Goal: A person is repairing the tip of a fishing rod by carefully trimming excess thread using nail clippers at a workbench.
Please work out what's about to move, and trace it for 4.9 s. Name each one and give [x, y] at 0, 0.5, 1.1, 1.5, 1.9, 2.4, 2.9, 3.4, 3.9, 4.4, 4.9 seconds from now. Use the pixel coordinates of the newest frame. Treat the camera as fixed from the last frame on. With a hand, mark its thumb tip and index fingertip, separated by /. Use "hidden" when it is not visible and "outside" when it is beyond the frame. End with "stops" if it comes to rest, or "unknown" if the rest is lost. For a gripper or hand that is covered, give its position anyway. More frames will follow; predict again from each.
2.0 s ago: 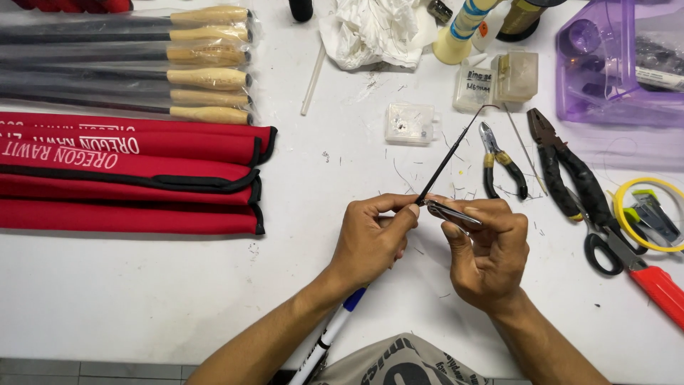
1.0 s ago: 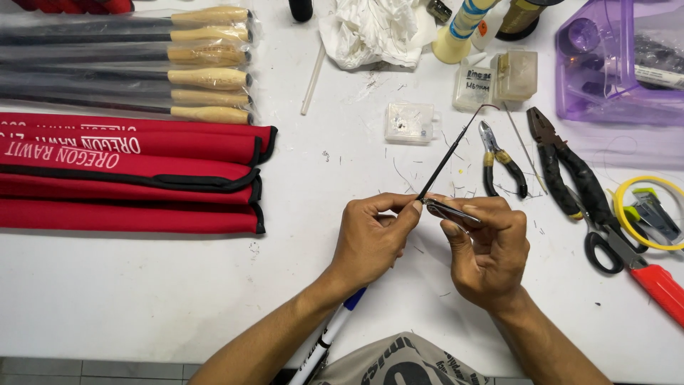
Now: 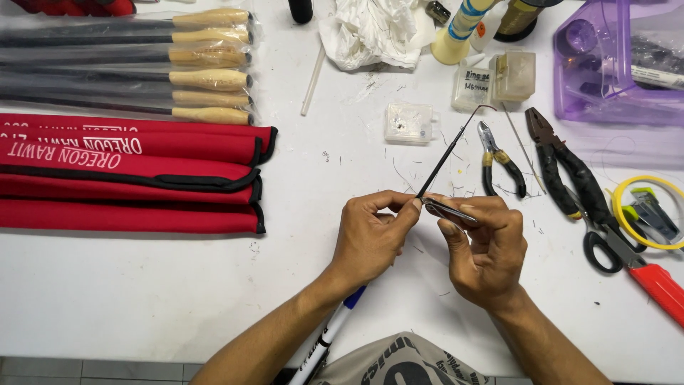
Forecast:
blue, white and black telescopic fishing rod: [357, 292] [357, 292] [379, 255] [382, 252] [382, 257] [381, 259] [381, 261] [381, 260] [382, 259] [382, 259] [382, 251]
silver nail clippers: [450, 212] [449, 211] [461, 209] [460, 210] [451, 209] [449, 208] [449, 211] [447, 212] [448, 212] [449, 211] [466, 209]
right hand: [444, 222]/[462, 211] [444, 223]/[462, 211] [457, 222]/[480, 207] [455, 224]/[479, 208] [445, 222]/[467, 206] [447, 221]/[464, 207] [445, 223]/[464, 211] [443, 223]/[461, 214] [444, 224]/[462, 212] [446, 223]/[466, 210] [462, 222]/[487, 207]

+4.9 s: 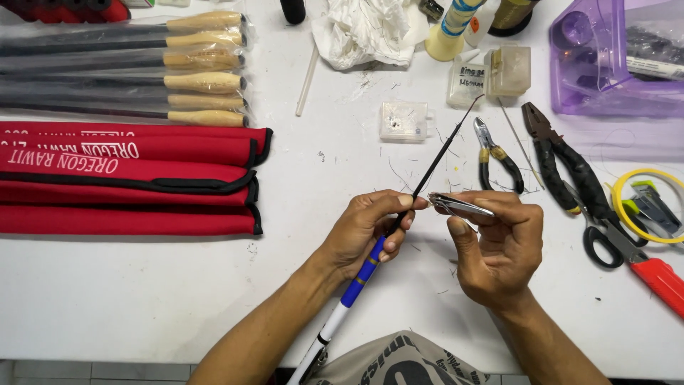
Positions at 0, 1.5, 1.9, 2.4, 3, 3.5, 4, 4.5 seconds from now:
blue, white and black telescopic fishing rod: [377, 250] [379, 251] [380, 253] [348, 298] stops
silver nail clippers: [461, 206] [460, 207] [456, 210] [443, 218] [438, 218] stops
left hand: [410, 200]/[425, 203] [412, 203]/[427, 207] [414, 206]/[425, 211] [407, 210]/[413, 219] [402, 209]/[412, 217] [403, 209]/[413, 217] [401, 214]/[409, 210] [401, 215]/[410, 212]
right hand: [457, 220]/[482, 204] [450, 222]/[478, 205] [447, 225]/[472, 209] [442, 234]/[469, 219] [437, 234]/[458, 222] [438, 233]/[459, 222] [432, 231]/[453, 219] [433, 231]/[452, 219]

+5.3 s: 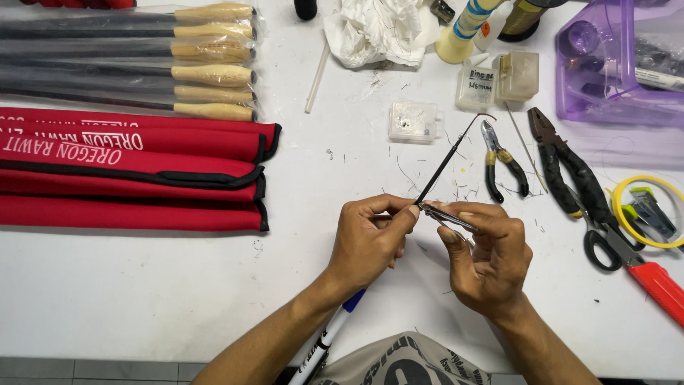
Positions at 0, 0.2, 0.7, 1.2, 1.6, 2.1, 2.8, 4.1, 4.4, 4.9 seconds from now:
blue, white and black telescopic fishing rod: [356, 296] [356, 296] [356, 296] [356, 296] [356, 296] [357, 296] [357, 296] [357, 293] [357, 290] [360, 276]
silver nail clippers: [450, 217] [450, 217] [449, 217] [449, 217] [450, 216] [451, 216] [459, 211] [469, 205] [467, 207] [455, 224]
left hand: [412, 216]/[421, 211] [411, 215]/[421, 213] [411, 216]/[421, 214] [413, 215]/[420, 213] [411, 216]/[421, 214] [411, 215]/[421, 215] [411, 213]/[421, 213] [410, 210]/[425, 205] [409, 211]/[418, 202] [400, 206]/[406, 185]
right hand: [445, 230]/[463, 218] [445, 230]/[463, 219] [446, 231]/[463, 219] [445, 230]/[463, 218] [445, 230]/[467, 214] [448, 231]/[465, 217] [454, 227]/[478, 210] [462, 222]/[493, 201] [465, 216]/[488, 188] [454, 205]/[464, 215]

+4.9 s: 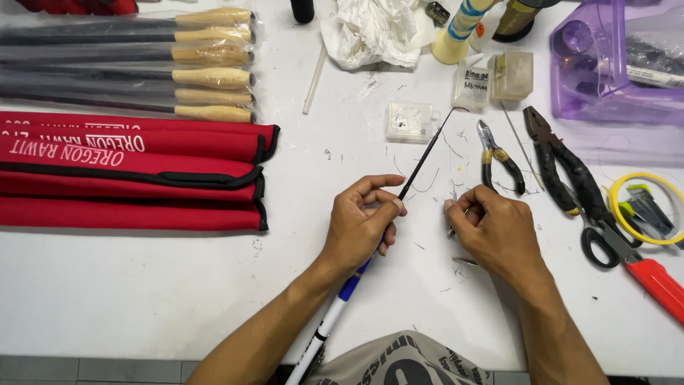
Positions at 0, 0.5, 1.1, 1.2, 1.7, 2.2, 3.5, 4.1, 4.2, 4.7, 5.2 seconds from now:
blue, white and black telescopic fishing rod: [358, 274] [364, 266] [371, 261] [378, 256] [391, 257] [415, 253] [406, 271] [375, 251] [370, 255] [362, 263] [365, 266]
left hand: [396, 204]/[403, 184] [402, 200]/[401, 191] [389, 188]/[391, 196] [392, 190]/[397, 199] [401, 201]/[412, 215] [417, 271]/[424, 255] [393, 302]/[406, 280] [373, 255]/[389, 231] [366, 260]/[383, 234] [352, 281]/[376, 229] [354, 287]/[386, 231]
right hand: [451, 204]/[461, 213] [445, 191]/[438, 192] [408, 195]/[405, 205] [419, 187]/[416, 197] [471, 142]/[466, 152] [532, 95]/[527, 115] [574, 82]/[567, 103] [417, 184]/[406, 189] [412, 187]/[399, 190] [458, 133]/[433, 132] [443, 152]/[426, 155]

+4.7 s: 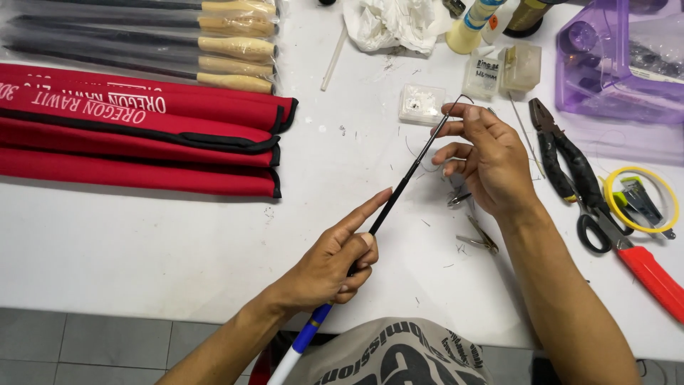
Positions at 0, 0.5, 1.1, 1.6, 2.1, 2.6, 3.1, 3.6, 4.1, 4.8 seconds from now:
blue, white and black telescopic fishing rod: [373, 230] [376, 232] [379, 238] [384, 241] [383, 241] [381, 241] [380, 240] [378, 236] [333, 277] [387, 231]
left hand: [365, 242]/[390, 195] [368, 247]/[399, 197] [370, 253]/[404, 200] [383, 246]/[407, 201] [381, 247]/[405, 200] [380, 248]/[404, 200] [380, 247]/[403, 199] [377, 244]/[398, 195] [367, 220]/[392, 174] [381, 242]/[411, 194]
right hand: [472, 109]/[446, 111] [456, 127]/[439, 132] [444, 156]/[434, 154] [449, 153]/[450, 160] [453, 152]/[447, 156] [449, 159]/[435, 160] [432, 178]/[422, 177] [435, 177]/[414, 168] [471, 194]/[467, 185] [435, 165]/[420, 168]

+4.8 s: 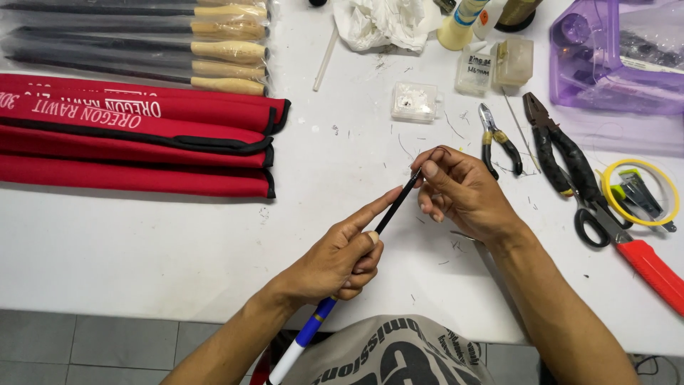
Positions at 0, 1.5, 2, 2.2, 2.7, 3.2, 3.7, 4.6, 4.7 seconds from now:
blue, white and black telescopic fishing rod: [378, 230] [289, 210] stops
silver nail clippers: [451, 188] [451, 188] [451, 188] [451, 188] [451, 188] [454, 190] [346, 117] [335, 115] [333, 116]
gold nail clippers: [467, 235] [355, 111] [340, 102] [346, 101] [528, 166] [511, 147] stops
left hand: [372, 241]/[401, 193] [311, 142]/[320, 95] [313, 142]/[329, 121] [313, 137]/[329, 121] [316, 127]/[327, 123] stops
right hand: [426, 163]/[411, 166] [361, 117]/[373, 95] [349, 115]/[363, 95] [356, 113]/[368, 93] [523, 146]/[543, 151] [458, 185]/[473, 195] [360, 119]/[371, 113] [347, 129]/[359, 113] [346, 131]/[358, 115]

